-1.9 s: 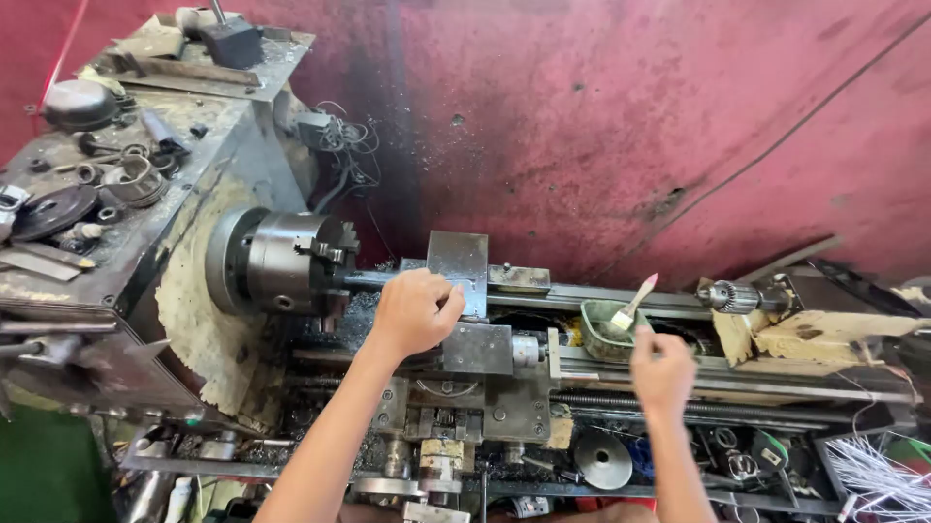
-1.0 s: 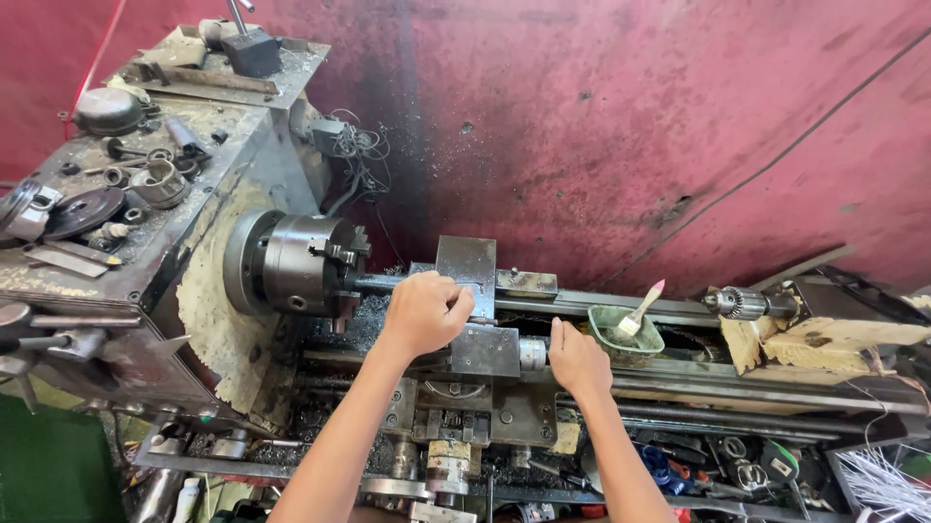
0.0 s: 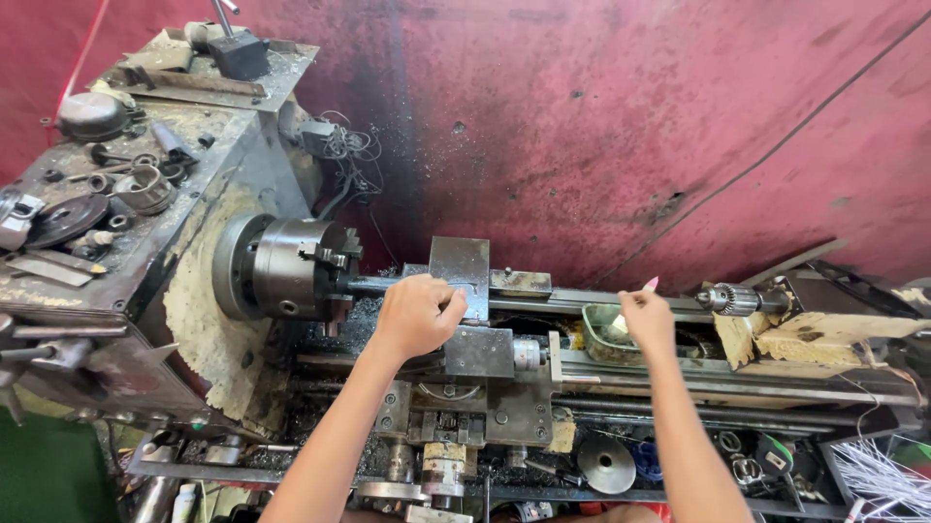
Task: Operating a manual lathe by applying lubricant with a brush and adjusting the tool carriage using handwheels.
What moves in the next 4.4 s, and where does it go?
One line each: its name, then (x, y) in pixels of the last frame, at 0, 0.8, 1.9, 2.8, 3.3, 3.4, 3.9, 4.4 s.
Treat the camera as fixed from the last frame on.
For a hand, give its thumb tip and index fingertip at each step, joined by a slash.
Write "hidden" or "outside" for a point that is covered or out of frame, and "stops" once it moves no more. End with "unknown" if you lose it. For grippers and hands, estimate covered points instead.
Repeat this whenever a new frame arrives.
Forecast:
red-tipped wooden paintbrush: (630, 312) (628, 309) (622, 303) (635, 324) (638, 328) (640, 329) (549, 314) (500, 325)
right hand: (620, 293)/(622, 299) (633, 298)/(640, 298) (617, 287)/(624, 286) (637, 322)/(643, 320) (644, 323)/(650, 321) (644, 324)/(652, 323) (567, 306)/(569, 309) (507, 316)/(509, 319)

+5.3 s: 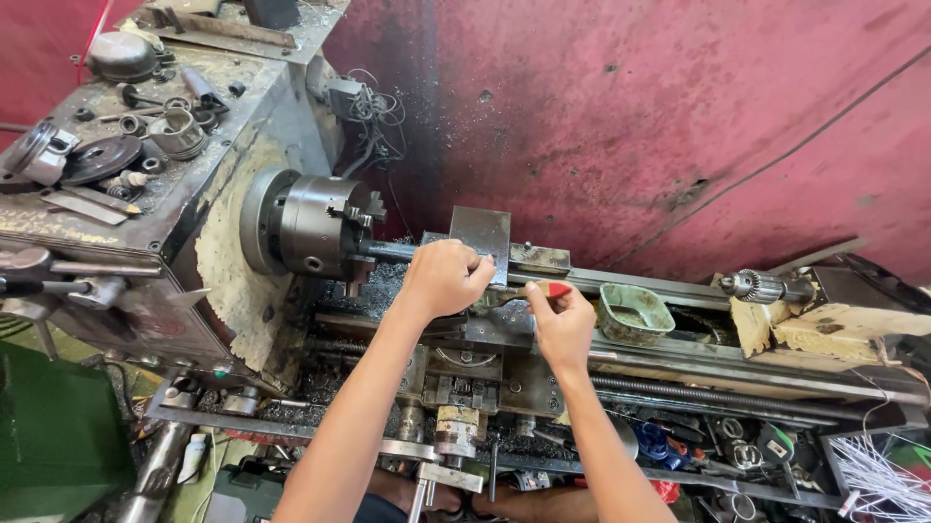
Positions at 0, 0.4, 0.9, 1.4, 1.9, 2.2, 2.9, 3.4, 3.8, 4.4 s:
red-tipped wooden paintbrush: (521, 293) (548, 286) (555, 293) (520, 301) (534, 306) (544, 312) (537, 313) (531, 318) (566, 308) (567, 313)
right hand: (530, 287)/(532, 287) (557, 283)/(559, 282) (572, 288)/(574, 288) (532, 298)/(536, 296) (549, 302)/(552, 300) (559, 307)/(561, 309) (551, 309)/(553, 308) (546, 310)/(548, 312) (583, 301)/(584, 303) (585, 304)/(587, 307)

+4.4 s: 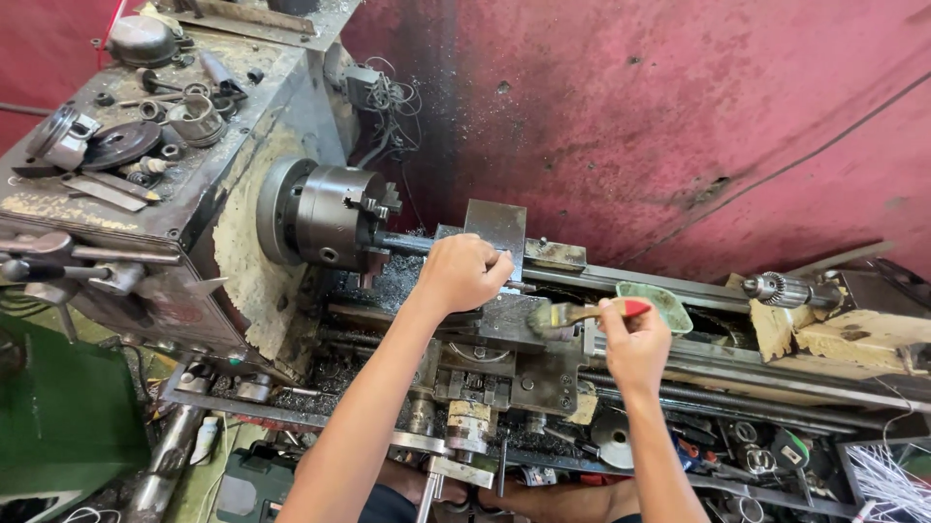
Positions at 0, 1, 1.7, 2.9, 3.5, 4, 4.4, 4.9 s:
red-tipped wooden paintbrush: (586, 312) (596, 306) (579, 334) (546, 339) (536, 333) (538, 318) (510, 358) (516, 319)
right hand: (605, 304)/(607, 307) (619, 304)/(615, 305) (596, 330)/(596, 328) (544, 352)/(543, 339) (537, 351)/(534, 331) (539, 331)/(534, 315) (524, 397)/(509, 377) (518, 337)/(511, 320)

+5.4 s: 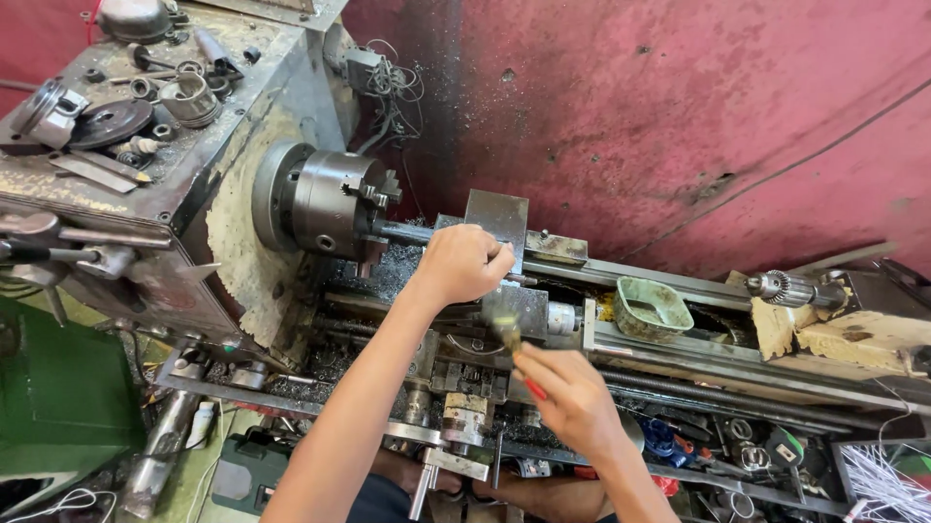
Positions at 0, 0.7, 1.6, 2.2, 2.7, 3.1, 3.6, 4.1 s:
red-tipped wooden paintbrush: (515, 346) (496, 367) (522, 348) (511, 345) (521, 311) (513, 360) (531, 320) (534, 322)
right hand: (517, 381)/(516, 358) (507, 401)/(499, 385) (525, 373)/(520, 354) (514, 370)/(509, 347) (519, 334)/(517, 312) (519, 397)/(514, 371) (531, 347)/(525, 327) (536, 348)/(532, 326)

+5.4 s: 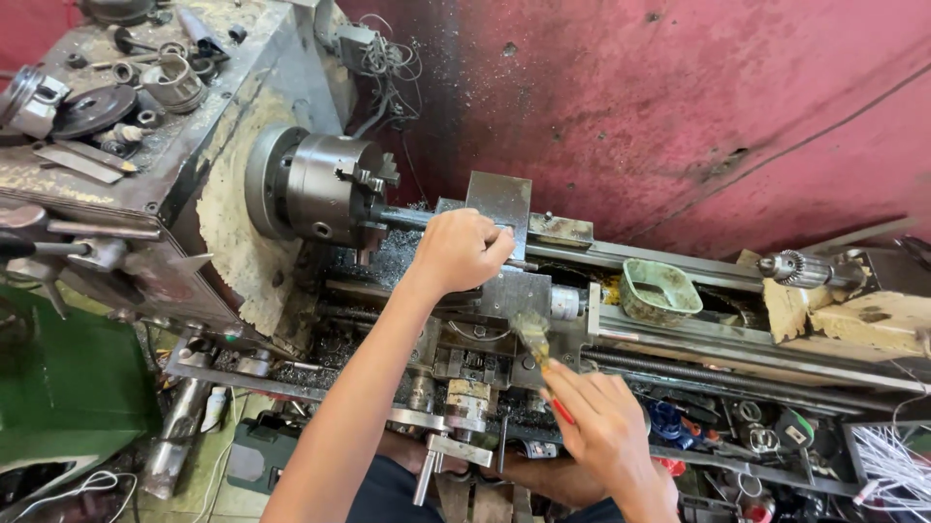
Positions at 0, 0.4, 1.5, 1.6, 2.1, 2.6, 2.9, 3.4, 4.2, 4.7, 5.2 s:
red-tipped wooden paintbrush: (543, 362) (551, 320) (546, 363) (544, 373) (556, 353) (549, 386) (561, 354) (558, 372) (570, 367) (560, 366) (573, 347)
right hand: (545, 394)/(544, 371) (554, 352)/(551, 328) (545, 382)/(541, 361) (546, 398)/(541, 373) (557, 367)/(553, 346) (550, 410)/(545, 388) (558, 370)/(554, 350) (558, 388)/(559, 373) (577, 385)/(570, 362) (556, 381)/(553, 363) (574, 367)/(570, 343)

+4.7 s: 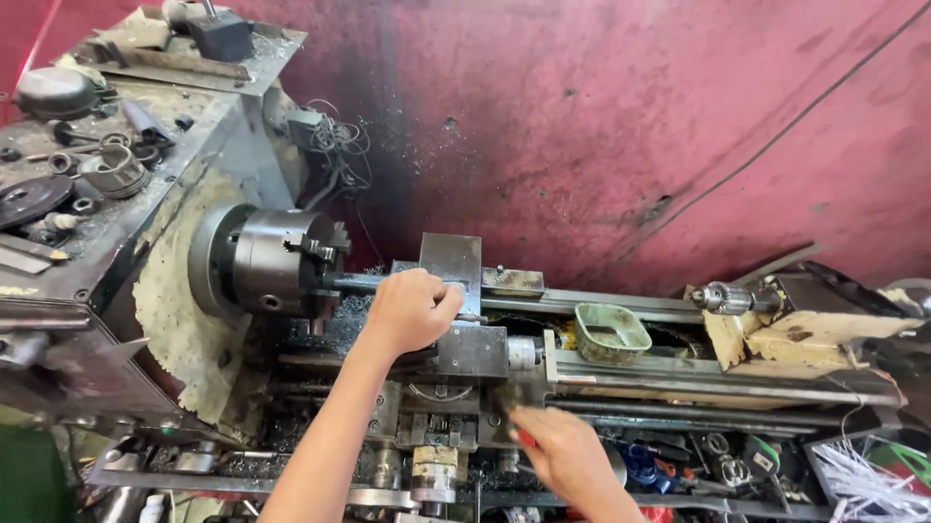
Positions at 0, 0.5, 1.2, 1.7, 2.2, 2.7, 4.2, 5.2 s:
red-tipped wooden paintbrush: (515, 420) (526, 398) (532, 424) (533, 426) (540, 403) (540, 422) (519, 459) (544, 433)
right hand: (513, 436)/(508, 417) (530, 419)/(524, 394) (536, 449)/(531, 425) (533, 452)/(530, 426) (539, 418)/(538, 396) (543, 449)/(540, 421) (511, 488)/(514, 463) (542, 455)/(541, 428)

